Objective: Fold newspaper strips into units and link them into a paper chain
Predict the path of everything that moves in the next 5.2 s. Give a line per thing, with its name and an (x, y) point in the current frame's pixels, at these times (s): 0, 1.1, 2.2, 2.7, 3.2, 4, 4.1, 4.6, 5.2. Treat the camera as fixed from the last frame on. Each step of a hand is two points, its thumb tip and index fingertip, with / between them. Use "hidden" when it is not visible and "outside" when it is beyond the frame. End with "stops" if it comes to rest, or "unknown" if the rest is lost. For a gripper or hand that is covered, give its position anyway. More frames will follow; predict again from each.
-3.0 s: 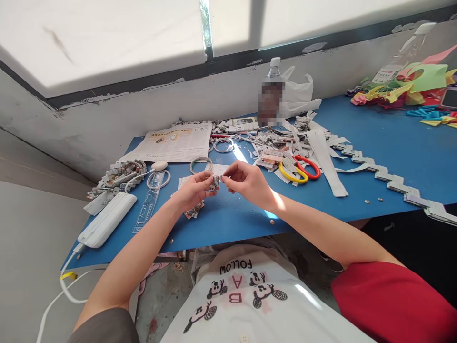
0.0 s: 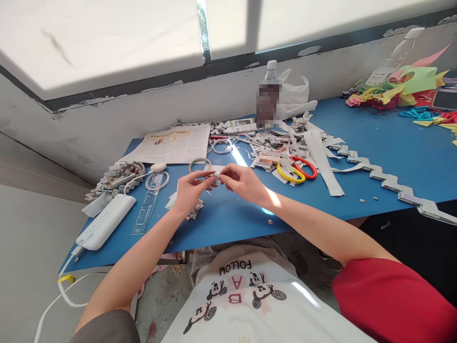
short folded newspaper chain piece: (216, 179) (210, 182) (211, 185) (212, 185) (217, 179) (217, 179) (217, 180) (216, 181) (217, 188)
left hand: (217, 179)/(215, 174) (209, 168)/(218, 180) (215, 176)/(214, 182) (214, 172)/(214, 178) (213, 184)/(212, 181) (209, 184)/(215, 180) (209, 183)/(214, 181) (217, 185)/(213, 182) (212, 182)/(213, 183)

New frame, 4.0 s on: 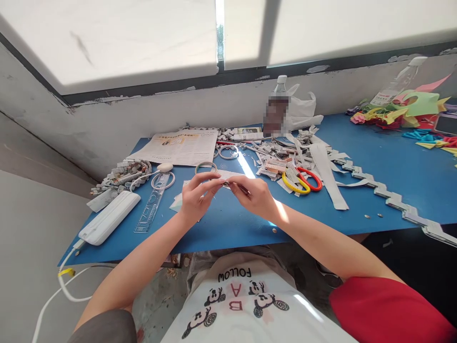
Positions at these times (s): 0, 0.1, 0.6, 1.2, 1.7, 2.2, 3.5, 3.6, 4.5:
short folded newspaper chain piece: (226, 183) (226, 183) (225, 185) (224, 192) (224, 194) (226, 191) (227, 187) stops
left hand: (219, 186)/(224, 183) (218, 186)/(224, 184) (226, 188)/(221, 186) (222, 185)/(221, 186) (223, 185)/(225, 186) (225, 186)/(226, 186) (225, 187)/(221, 180) (225, 187)/(221, 181) (226, 189)/(222, 173)

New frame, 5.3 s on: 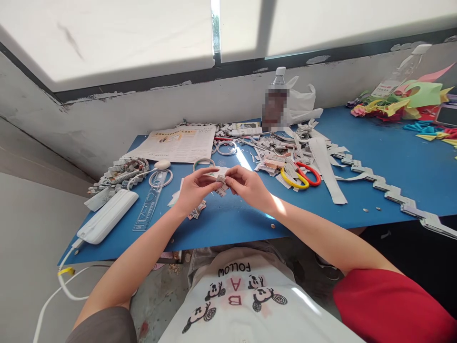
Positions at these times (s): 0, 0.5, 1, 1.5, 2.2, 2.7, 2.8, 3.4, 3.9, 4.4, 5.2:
left hand: (224, 185)/(220, 171) (224, 184)/(220, 173) (225, 189)/(226, 180) (218, 180)/(216, 180) (217, 176)/(216, 176) (217, 179)/(216, 178) (218, 180)/(217, 178) (219, 184)/(219, 179) (219, 183)/(219, 179) (218, 182)/(218, 178) (216, 176)/(214, 179)
right hand: (224, 179)/(225, 180) (225, 180)/(225, 179) (226, 184)/(227, 186) (225, 182)/(226, 184) (226, 181)/(224, 174) (222, 185)/(223, 185) (222, 185)/(223, 184) (226, 178)/(226, 176) (226, 180)/(225, 178) (227, 179)/(224, 178) (225, 190)/(217, 185)

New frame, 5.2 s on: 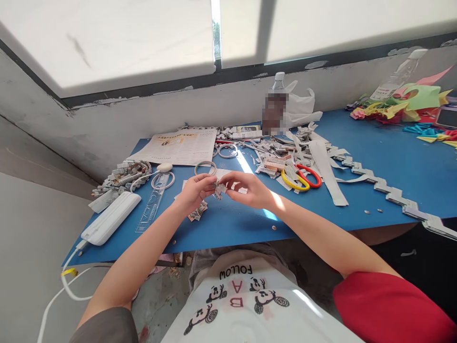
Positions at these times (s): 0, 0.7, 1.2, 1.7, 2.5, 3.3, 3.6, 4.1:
short folded newspaper chain piece: (220, 190) (219, 195) (220, 192) (222, 187) (222, 187) (218, 187) (221, 189) (223, 199)
left hand: (217, 179)/(215, 181) (221, 184)/(219, 186) (221, 182)/(219, 184) (220, 178)/(218, 180) (219, 178)/(219, 180) (221, 179)/(220, 180) (221, 180)/(220, 181) (223, 192)/(221, 191)
right hand: (227, 192)/(219, 187) (224, 197)/(221, 197) (223, 191)/(226, 190) (223, 182)/(225, 183) (222, 180)/(225, 181) (221, 181)/(225, 183) (222, 181)/(224, 179) (223, 192)/(221, 190)

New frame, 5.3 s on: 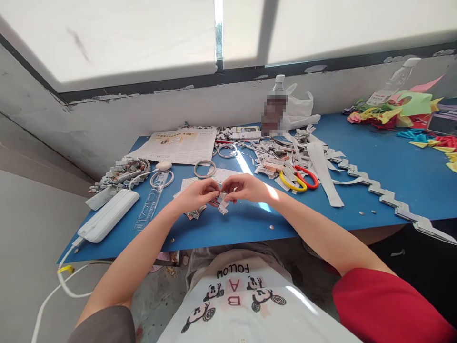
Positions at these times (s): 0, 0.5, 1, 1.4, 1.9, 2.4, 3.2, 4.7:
short folded newspaper chain piece: (222, 202) (221, 196) (220, 184) (222, 187) (224, 187) (223, 188) (224, 189) (220, 182)
left hand: (223, 194)/(220, 195) (221, 189)/(219, 187) (221, 187)/(222, 192) (223, 189)/(217, 199) (225, 188)/(219, 200) (222, 191)/(218, 202) (222, 193)/(220, 202) (227, 187)/(228, 186)
right hand: (224, 202)/(223, 194) (224, 199)/(226, 190) (224, 184)/(227, 181) (223, 188)/(229, 188) (225, 185)/(229, 186) (224, 186)/(229, 188) (225, 186)/(226, 191) (227, 184)/(224, 180)

